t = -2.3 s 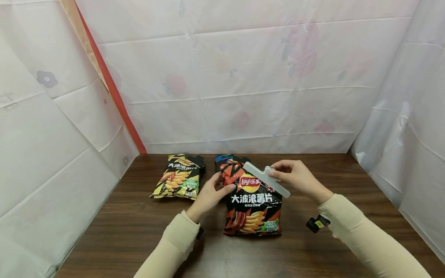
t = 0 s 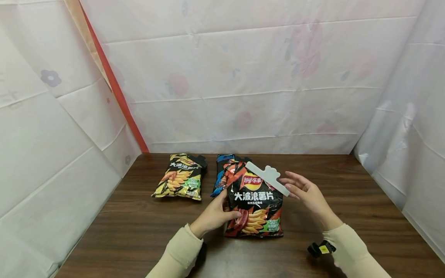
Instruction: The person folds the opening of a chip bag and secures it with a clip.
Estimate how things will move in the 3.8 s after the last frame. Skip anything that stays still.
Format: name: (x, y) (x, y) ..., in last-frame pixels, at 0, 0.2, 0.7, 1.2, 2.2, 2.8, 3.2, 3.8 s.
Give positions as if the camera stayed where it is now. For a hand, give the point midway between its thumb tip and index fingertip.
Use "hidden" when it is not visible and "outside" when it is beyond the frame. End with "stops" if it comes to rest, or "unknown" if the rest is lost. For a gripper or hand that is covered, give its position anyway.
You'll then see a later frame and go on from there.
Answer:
red and black chip bag: (254, 201) (253, 201) (254, 200) (258, 200) (272, 196) (283, 192) (289, 187) (294, 181)
white bag clip: (268, 178) (268, 177) (269, 177) (273, 178) (287, 172) (297, 170) (304, 166) (307, 162)
left hand: (235, 196) (235, 196) (236, 196) (240, 195) (252, 190) (260, 190) (265, 191) (272, 190)
right hand: (280, 179) (279, 186) (272, 201) (271, 203) (286, 195) (297, 192) (301, 187) (305, 179)

